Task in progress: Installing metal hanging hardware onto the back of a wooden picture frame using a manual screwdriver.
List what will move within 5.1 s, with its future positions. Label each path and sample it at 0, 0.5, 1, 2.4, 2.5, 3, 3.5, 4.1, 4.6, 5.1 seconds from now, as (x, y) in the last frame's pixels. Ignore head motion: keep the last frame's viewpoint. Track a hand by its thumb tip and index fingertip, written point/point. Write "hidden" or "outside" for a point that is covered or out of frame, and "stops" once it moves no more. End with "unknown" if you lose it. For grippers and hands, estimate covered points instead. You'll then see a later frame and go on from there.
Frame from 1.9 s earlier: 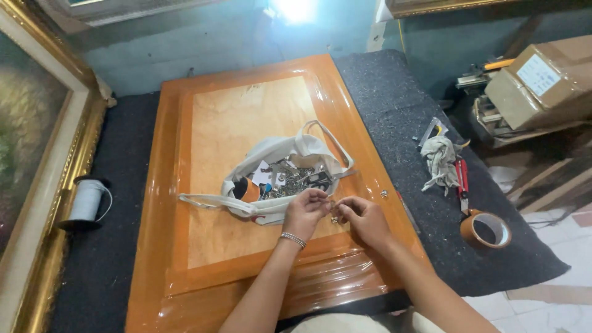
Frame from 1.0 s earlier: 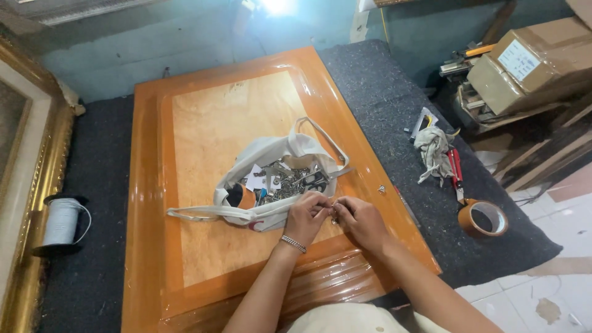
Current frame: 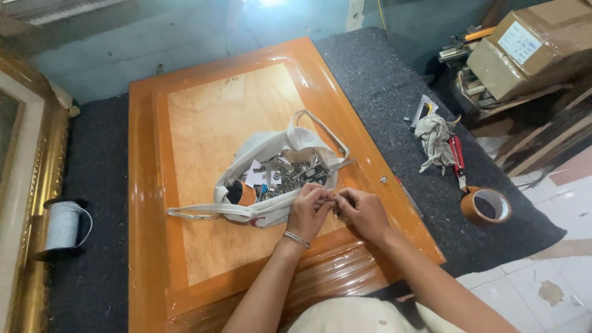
left hand: (332, 202)/(332, 198) (332, 202)/(331, 199) (333, 202)/(330, 199) (341, 201)/(328, 201) (336, 195)/(328, 196) (333, 197)/(332, 197) (336, 200)/(332, 195) (336, 206)/(328, 194) (318, 192)/(323, 188) (326, 192)/(324, 201)
right hand: (334, 199)/(332, 201) (335, 199)/(332, 202) (333, 200)/(331, 202) (341, 190)/(341, 191) (342, 195)/(342, 193) (343, 195)/(334, 176) (336, 203)/(333, 195) (338, 198)/(336, 194) (336, 218)/(331, 209) (332, 209)/(331, 201)

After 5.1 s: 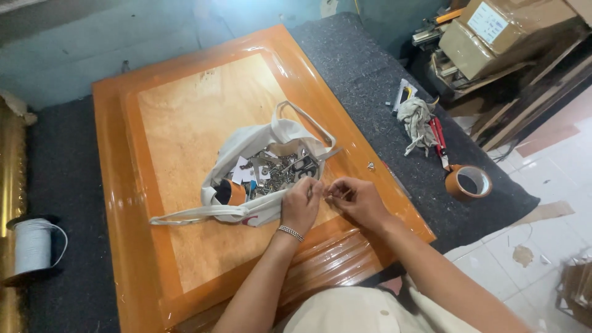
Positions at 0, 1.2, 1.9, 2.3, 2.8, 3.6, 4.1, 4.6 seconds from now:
left hand: (319, 183)/(318, 192) (329, 193)/(332, 186) (330, 192)/(331, 186) (327, 192)/(328, 188) (326, 190)/(328, 184) (317, 194)/(319, 189) (318, 187)/(320, 186) (319, 191)/(316, 194)
right hand: (327, 200)/(326, 192) (338, 196)/(333, 181) (335, 186)/(337, 170) (332, 186)/(343, 181) (327, 191)/(327, 181) (329, 193)/(322, 186) (327, 192)/(321, 187) (323, 199)/(320, 190)

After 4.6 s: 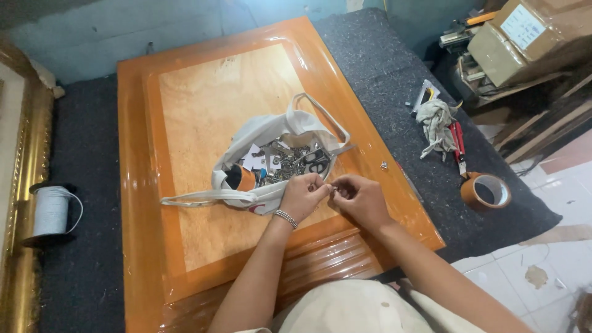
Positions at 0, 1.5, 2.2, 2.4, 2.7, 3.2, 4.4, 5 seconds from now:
small metal hanger: (334, 189) (333, 182) (334, 183) (333, 185) (331, 179) (319, 177) stops
left hand: (329, 186)/(326, 188) (332, 189)/(329, 183) (332, 189)/(326, 183) (333, 190)/(328, 185) (325, 184)/(326, 174) (315, 183)/(315, 173) stops
right hand: (333, 194)/(331, 185) (338, 183)/(337, 176) (334, 190)/(335, 178) (336, 188)/(343, 186) (336, 186)/(342, 178) (326, 193)/(331, 191) (332, 176)/(326, 169) (328, 175)/(328, 163)

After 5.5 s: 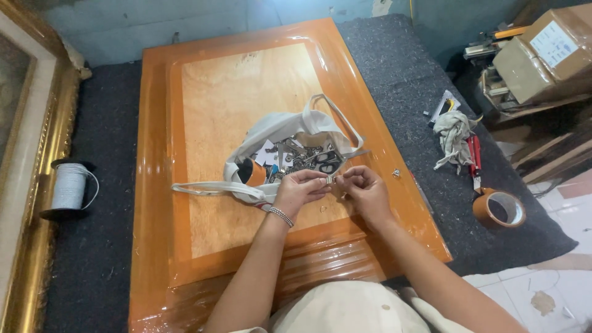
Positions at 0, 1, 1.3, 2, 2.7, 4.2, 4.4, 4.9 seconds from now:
left hand: (326, 181)/(327, 174) (328, 184)/(325, 176) (327, 185)/(325, 177) (324, 182)/(324, 174) (327, 181)/(325, 174) (331, 184)/(328, 179) (339, 190)/(334, 181) (332, 186)/(320, 177)
right hand: (340, 178)/(348, 174) (339, 179)/(352, 172) (338, 179)/(351, 173) (321, 209)/(323, 196) (340, 180)/(343, 176) (334, 186)/(332, 187) (333, 187)/(334, 187) (333, 188)/(333, 192)

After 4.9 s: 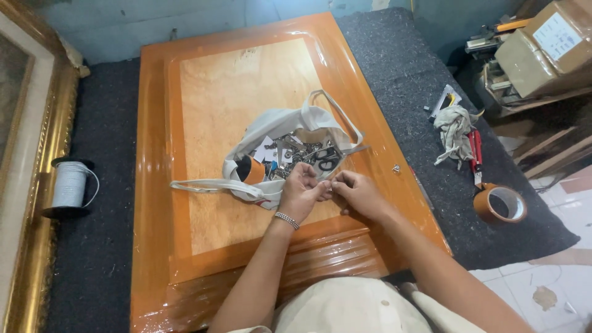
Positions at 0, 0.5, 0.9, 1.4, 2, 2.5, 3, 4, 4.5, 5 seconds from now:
small metal hanger: (330, 186) (332, 180) (304, 169) (289, 173) (289, 173) (291, 169) (312, 156) (283, 168) stops
black-handled scissors: (338, 154) (338, 154) (338, 154) (334, 154) (348, 156) stops
left hand: (330, 183)/(317, 174) (330, 184)/(330, 176) (305, 172)/(309, 166) (287, 177)/(292, 169) (288, 176)/(288, 173) (291, 172)/(292, 168) (311, 160)/(309, 153) (284, 173)/(284, 168) stops
right hand: (331, 185)/(331, 189) (335, 178)/(336, 181) (328, 180)/(328, 183) (307, 166)/(304, 160) (307, 174)/(307, 169) (311, 164)/(309, 154) (327, 162)/(323, 153) (305, 163)/(300, 162) (302, 162)/(302, 156) (305, 155)/(305, 151)

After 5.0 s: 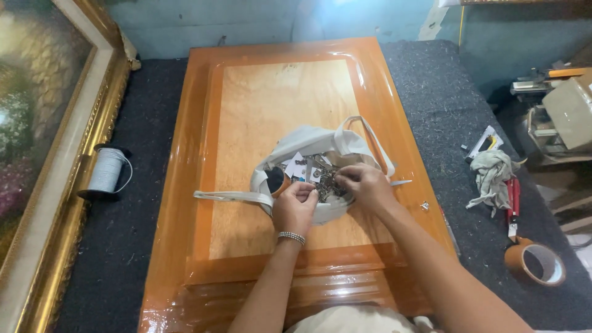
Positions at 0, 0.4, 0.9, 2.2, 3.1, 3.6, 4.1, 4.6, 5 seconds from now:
small metal hanger: (315, 188) (317, 187) (320, 186) (336, 180) (389, 197) (452, 216) (482, 227) (447, 221) (409, 223)
red-handled screwdriver: (451, 235) (451, 235) (451, 235) (451, 235) (451, 235) (451, 235) (451, 235) (455, 216) (456, 225)
left hand: (315, 194)/(315, 188) (315, 192)/(317, 187) (318, 191)/(318, 184) (333, 186)/(332, 178) (387, 202)/(393, 200) (454, 220)/(458, 219) (481, 228)/(478, 227) (448, 224)/(443, 222) (410, 227)/(406, 223)
right hand: (337, 178)/(337, 173) (342, 178)/(343, 176) (339, 180)/(338, 171) (340, 185)/(341, 177) (385, 199)/(385, 191) (444, 218)/(445, 210) (553, 222)/(546, 219) (447, 222)/(460, 237) (465, 236)/(463, 226)

